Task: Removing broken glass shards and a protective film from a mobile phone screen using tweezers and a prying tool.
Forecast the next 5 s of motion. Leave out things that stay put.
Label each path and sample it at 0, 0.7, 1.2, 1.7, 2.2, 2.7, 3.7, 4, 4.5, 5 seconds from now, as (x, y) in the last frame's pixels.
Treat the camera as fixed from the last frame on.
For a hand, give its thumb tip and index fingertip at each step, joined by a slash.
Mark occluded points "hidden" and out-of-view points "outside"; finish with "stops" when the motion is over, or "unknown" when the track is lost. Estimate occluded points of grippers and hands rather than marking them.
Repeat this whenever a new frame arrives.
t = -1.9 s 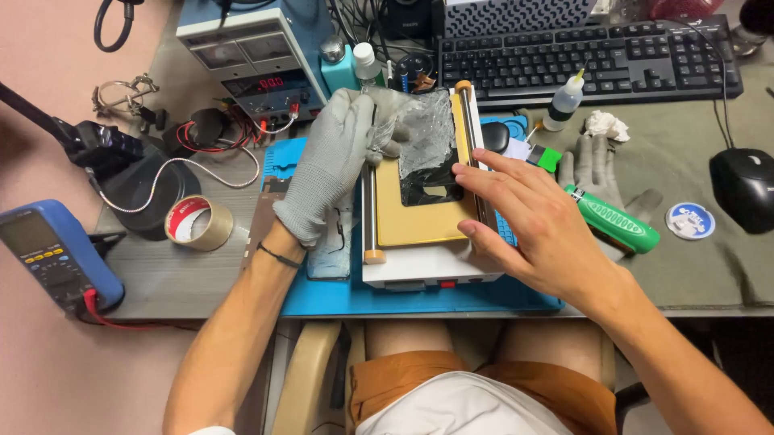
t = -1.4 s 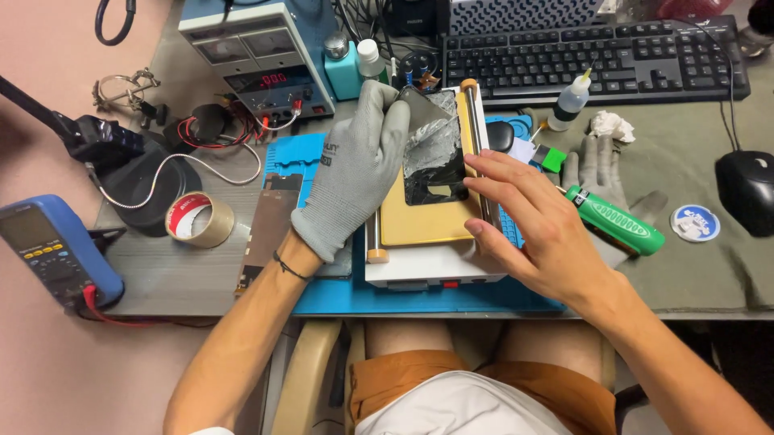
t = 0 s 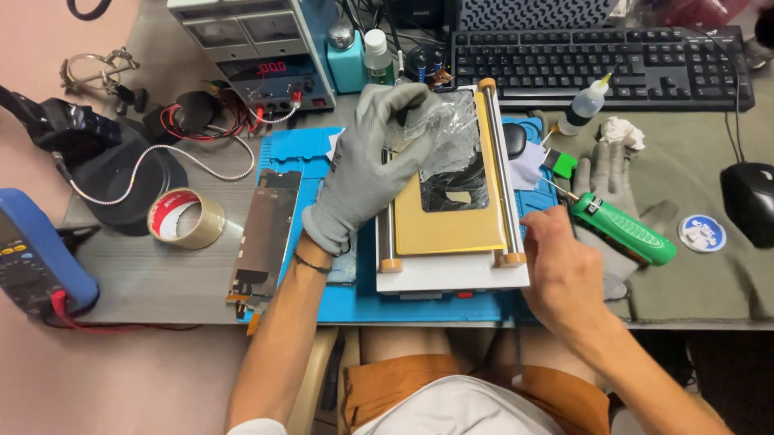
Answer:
clear film with broken glass: (423, 123) (411, 125) (409, 117) (401, 133) (407, 124) (408, 127) (413, 112) (415, 107) (416, 111) (417, 114)
left hand: (427, 135)/(422, 91) (412, 133)/(415, 95) (392, 127)/(409, 95) (332, 126)/(404, 98) (397, 143)/(407, 100) (402, 149)/(404, 91) (401, 140)/(409, 96) (402, 139)/(416, 111) (406, 144)/(429, 130) (406, 149)/(433, 140)
right hand: (532, 231)/(529, 218) (538, 256)/(552, 290) (483, 383)/(463, 373) (476, 374)/(459, 374) (472, 386)/(476, 383) (550, 332)/(510, 296) (527, 185)/(523, 173) (524, 186)/(518, 173) (520, 186)/(509, 170) (519, 184)/(507, 171)

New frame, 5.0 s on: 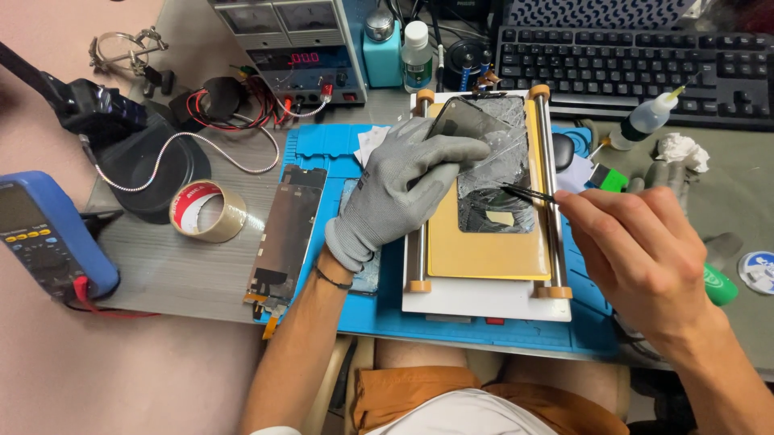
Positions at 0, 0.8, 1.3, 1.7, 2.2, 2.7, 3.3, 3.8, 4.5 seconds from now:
clear film with broken glass: (469, 123) (476, 125) (498, 141) (504, 148) (508, 141) (510, 141) (514, 137) (522, 141) (514, 127)
black tweezers: (544, 197) (547, 193) (548, 192) (569, 192) (565, 200) (565, 197) (574, 183) (582, 202) (578, 197)
left hand: (452, 161)/(484, 153) (474, 193)/(493, 150) (491, 170)/(476, 187) (488, 168)/(473, 188) (491, 164)/(484, 186) (490, 170)/(480, 188) (469, 166)/(478, 177) (524, 162)/(483, 178) (479, 150)/(487, 164)
right hand: (576, 209)/(564, 193) (577, 202)/(566, 191) (578, 200)/(569, 190) (595, 197)/(591, 188) (583, 216)/(584, 198) (591, 212)/(585, 195) (601, 200)/(597, 185) (602, 209)/(601, 201) (601, 205)/(598, 197)

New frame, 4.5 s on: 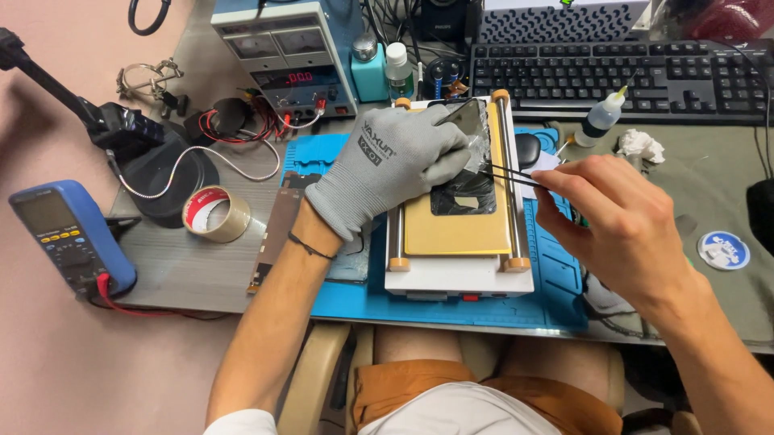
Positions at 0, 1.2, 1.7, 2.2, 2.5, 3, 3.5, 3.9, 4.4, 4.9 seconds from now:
clear film with broken glass: (467, 122) (470, 120) (472, 119) (471, 120) (472, 121) (490, 131) (493, 136) (492, 134) (490, 131) (485, 124)
black tweezers: (525, 179) (539, 180) (514, 187) (505, 184) (505, 183) (515, 178) (524, 188) (517, 183) (530, 187) (511, 186)
left hand: (440, 143)/(448, 154) (440, 143)/(455, 149) (442, 142)/(451, 151) (453, 140)/(447, 153) (456, 163)/(450, 155) (475, 148)/(459, 158) (465, 145)/(453, 161) (478, 149)/(458, 160) (474, 147)/(456, 158) (481, 148)/(448, 153)
right hand: (546, 184)/(539, 176) (561, 184)/(553, 178) (532, 196)/(528, 185) (527, 205)/(523, 185) (526, 206)/(522, 185) (532, 191)/(530, 179) (545, 196)/(540, 189) (536, 195)/(532, 185) (548, 197)/(541, 186) (530, 198)/(528, 188)

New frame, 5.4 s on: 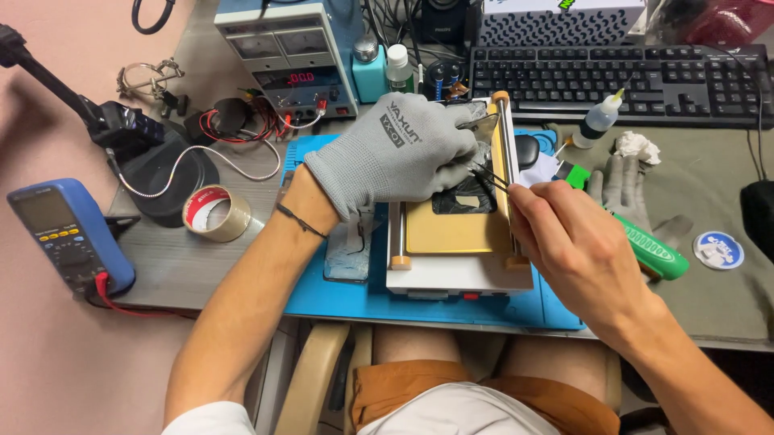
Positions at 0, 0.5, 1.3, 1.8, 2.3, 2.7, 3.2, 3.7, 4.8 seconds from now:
cracked black phone screen: (472, 182) (472, 182) (472, 182) (472, 182) (472, 182) (472, 182) (472, 182) (472, 182) (461, 150)
clear film with broken glass: (483, 126) (483, 127) (490, 130) (483, 123) (453, 100) (435, 91) (436, 87) (436, 77) (441, 89)
black tweezers: (499, 182) (501, 182) (552, 178) (551, 200) (547, 206) (543, 203) (546, 206) (549, 204) (534, 207)
left hand: (470, 159)/(440, 163) (472, 156)/(447, 161) (478, 154)/(458, 157) (467, 148)/(448, 157) (446, 128)/(443, 144) (432, 122)/(442, 120) (442, 109)/(442, 120) (434, 97)/(440, 111) (441, 111)/(443, 119)
right hand: (515, 202)/(514, 189) (517, 202)/(516, 188) (552, 176)/(547, 175) (552, 202)/(547, 199) (550, 207)/(546, 203) (546, 208)/(540, 202) (550, 210)/(543, 207) (550, 211)/(546, 206) (542, 212)/(536, 203)

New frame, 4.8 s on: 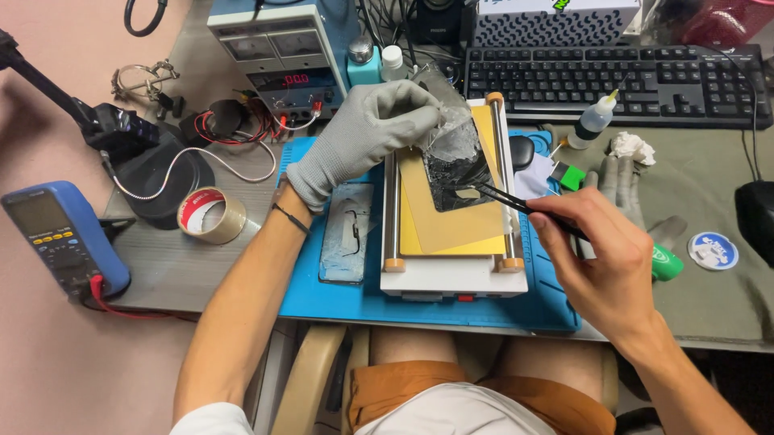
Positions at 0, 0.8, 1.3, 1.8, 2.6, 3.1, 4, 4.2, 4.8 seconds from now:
cracked black phone screen: (455, 155) (472, 173) (449, 120) (346, 195) (310, 220) (291, 220) (278, 228) (282, 227) (275, 228)
clear film with broken glass: (435, 92) (454, 95) (411, 45) (276, 118) (243, 135) (238, 135) (247, 139) stops
black tweezers: (530, 210) (526, 214) (551, 236) (532, 152) (533, 294) (520, 180) (500, 122) (477, 137) (472, 137)
translucent perforated silicone mat: (450, 219) (439, 212) (448, 196) (448, 196) (448, 196) (448, 196) (450, 199) (448, 199) (445, 190)
left hand: (435, 114)/(438, 122) (455, 119)/(451, 128) (405, 56)/(410, 64) (281, 144)/(300, 151) (246, 164)/(260, 163) (243, 164)/(254, 165) (257, 167)/(271, 168) (260, 167)/(273, 169) (252, 168)/(270, 171)
right hand: (537, 215)/(532, 207) (542, 224)/(533, 212) (566, 250)/(559, 228) (530, 161)/(503, 150) (500, 297)/(534, 284) (540, 185)/(527, 171) (523, 122)/(510, 116) (500, 141)/(490, 133) (496, 135)/(486, 132)

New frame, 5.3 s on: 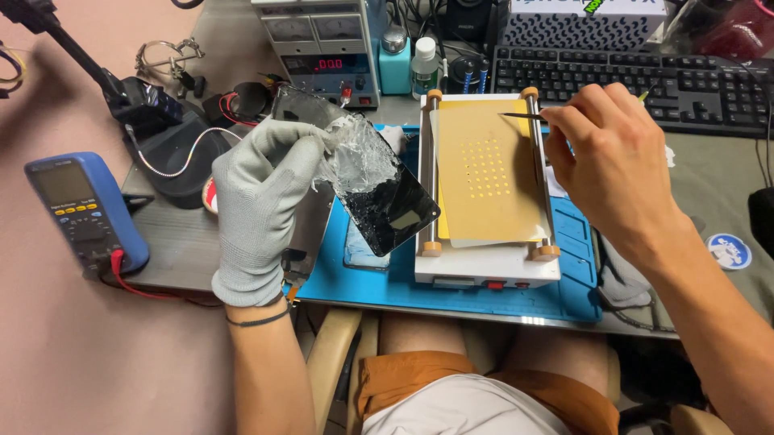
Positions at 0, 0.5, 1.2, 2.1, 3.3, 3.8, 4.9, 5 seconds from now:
cracked black phone screen: (377, 185) (377, 184) (377, 186) (380, 187) (441, 208) (556, 261) (568, 270) (565, 273)
clear film with broken glass: (307, 110) (305, 109) (306, 112) (309, 114) (367, 129) (468, 171) (466, 200) (469, 210)
black tweezers: (530, 116) (526, 121) (527, 131) (542, 209) (594, 217) (662, 227) (660, 219) (658, 229)
left hand: (313, 138)/(325, 143) (311, 140)/(325, 145) (314, 140)/(327, 143) (315, 141)/(326, 145) (371, 178)/(384, 159) (476, 210)/(477, 199) (469, 238)/(480, 247) (467, 256)/(483, 260)
right hand: (560, 122)/(549, 118) (558, 126)/(545, 123) (554, 137)/(546, 133) (567, 213)/(560, 207) (531, 283)/(540, 227) (494, 291)/(578, 202) (530, 306)/(575, 212) (527, 315)/(567, 214)

